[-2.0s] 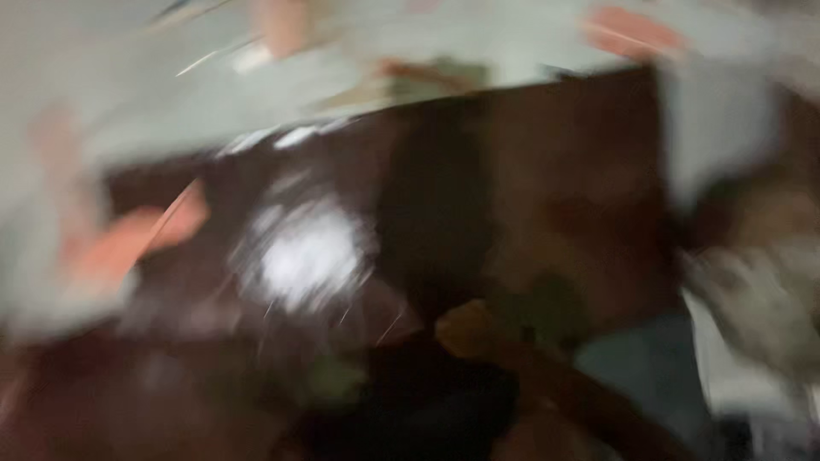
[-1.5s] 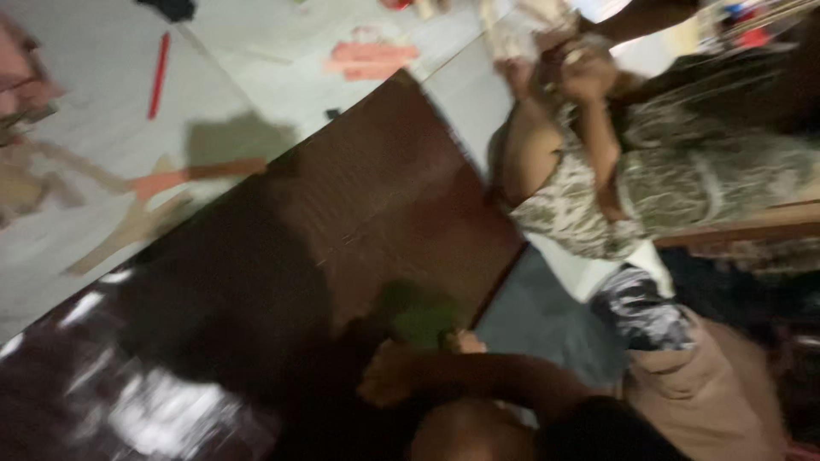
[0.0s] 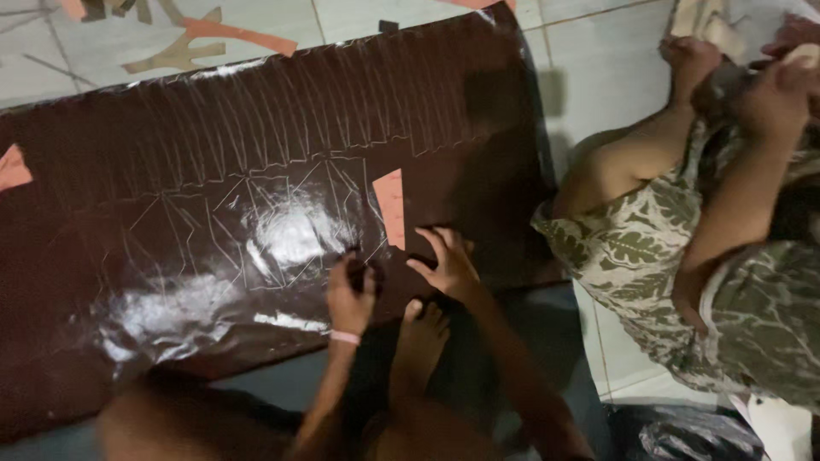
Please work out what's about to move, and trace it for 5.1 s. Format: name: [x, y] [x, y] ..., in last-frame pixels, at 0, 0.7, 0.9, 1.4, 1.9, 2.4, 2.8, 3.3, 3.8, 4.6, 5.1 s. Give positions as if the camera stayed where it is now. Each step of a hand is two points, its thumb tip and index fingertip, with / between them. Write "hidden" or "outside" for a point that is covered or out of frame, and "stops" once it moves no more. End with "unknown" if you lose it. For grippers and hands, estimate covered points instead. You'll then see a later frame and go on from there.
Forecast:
large pink bow-shaped template with a slit: [10, 169] [10, 169] [10, 169] outside [69, 106] [75, 149] [72, 182] [341, 129] [435, 162] [370, 129] [364, 127]
small pink tapered template: [391, 206] [373, 186] [373, 185] [328, 207] [344, 226] [353, 229] [353, 229] [353, 229] [316, 223] [304, 231] [304, 231]
left hand: [374, 271]/[355, 254] [267, 213]/[251, 200] [170, 198]/[145, 190] [61, 159]/[15, 134] [103, 144]/[66, 126] [91, 178]/[60, 169] [89, 188]/[52, 179] [369, 207]/[368, 185] [349, 217]/[345, 197] [374, 213]/[368, 184] [374, 210]/[370, 180]
right hand: [411, 264]/[421, 229] [389, 229]/[396, 204] [390, 227]/[398, 205] [362, 240]/[373, 217] [380, 282]/[382, 263] [417, 263]/[414, 249] [414, 263]/[412, 251] [441, 244]/[442, 234] [420, 245]/[454, 200] [401, 231]/[403, 176] [401, 230]/[404, 175]

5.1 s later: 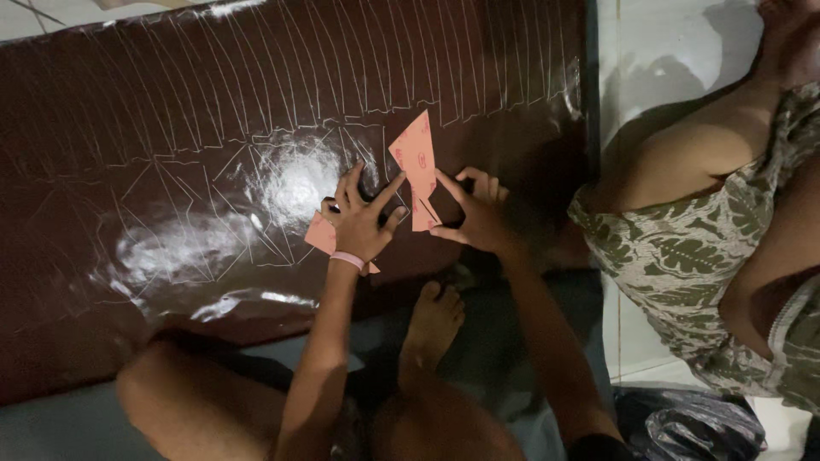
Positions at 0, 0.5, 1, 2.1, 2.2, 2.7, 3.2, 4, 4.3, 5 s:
left hand: [405, 214]/[401, 181] [405, 215]/[401, 182] [404, 215]/[400, 181] [405, 216]/[402, 183] [408, 217]/[402, 183] [429, 219]/[424, 177] [457, 203]/[438, 201] [460, 215]/[453, 196] [445, 211]/[449, 185] [418, 202]/[422, 157]
right hand: [433, 236]/[439, 175] [433, 236]/[438, 176] [433, 235]/[438, 175] [435, 238]/[438, 177] [436, 238]/[438, 177] [442, 213]/[453, 164] [415, 229]/[406, 207] [421, 202]/[419, 197] [409, 160]/[394, 145] [458, 138]/[446, 131]

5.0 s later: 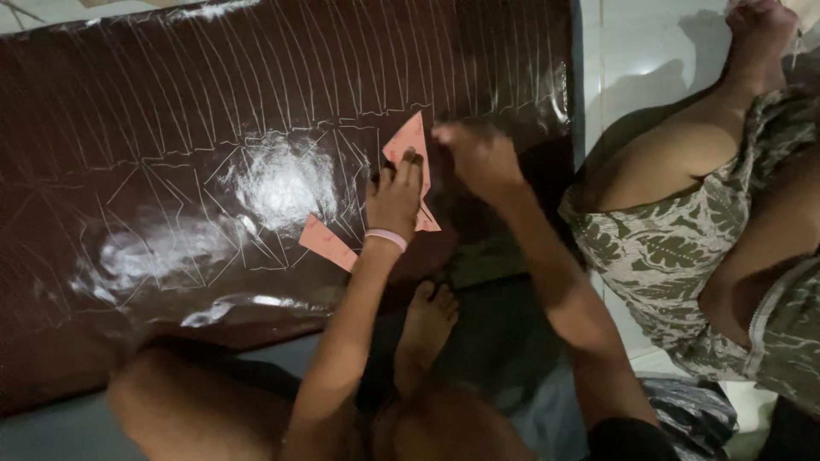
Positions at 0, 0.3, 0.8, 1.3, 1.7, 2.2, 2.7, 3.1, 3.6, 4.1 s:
large pink bow-shaped template with a slit: [411, 166] [417, 165] [416, 165] [416, 166] [425, 164] [429, 166] [454, 162] [412, 173] [235, 150] [235, 150]
small pink tapered template: [329, 245] [329, 245] [329, 245] [329, 245] [329, 245] [329, 245] [329, 245] [329, 245] [329, 245] [411, 247]
left hand: [409, 207]/[414, 163] [413, 211]/[418, 156] [413, 216]/[420, 154] [415, 214]/[428, 154] [419, 215]/[434, 158] [416, 217]/[433, 167] [417, 173]/[440, 164] [405, 175]/[398, 145] [376, 239]/[333, 210] [417, 250]/[392, 217]
right hand: [452, 144]/[441, 136] [435, 223]/[424, 212] [470, 248]/[458, 240] [474, 239]/[464, 229] [452, 212]/[444, 201] [462, 237]/[459, 230] [426, 294]/[431, 287] [434, 283]/[438, 278] [439, 273]/[440, 269] [415, 276]/[434, 247]

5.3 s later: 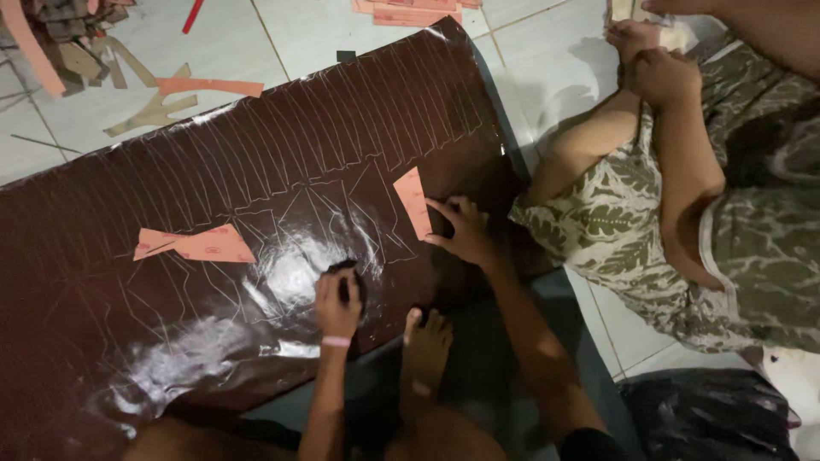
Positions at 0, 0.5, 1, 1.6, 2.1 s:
small pink tapered template: [414, 202] [409, 208] [405, 208] [405, 211] [429, 212]
left hand: [350, 278]/[348, 271] [404, 232]/[400, 211] [398, 230]/[395, 208] [406, 237]/[394, 213] [466, 232]/[455, 217]
right hand: [426, 241]/[431, 202] [423, 241]/[424, 203] [419, 239]/[420, 201] [420, 245]/[420, 207] [443, 214]/[426, 199]

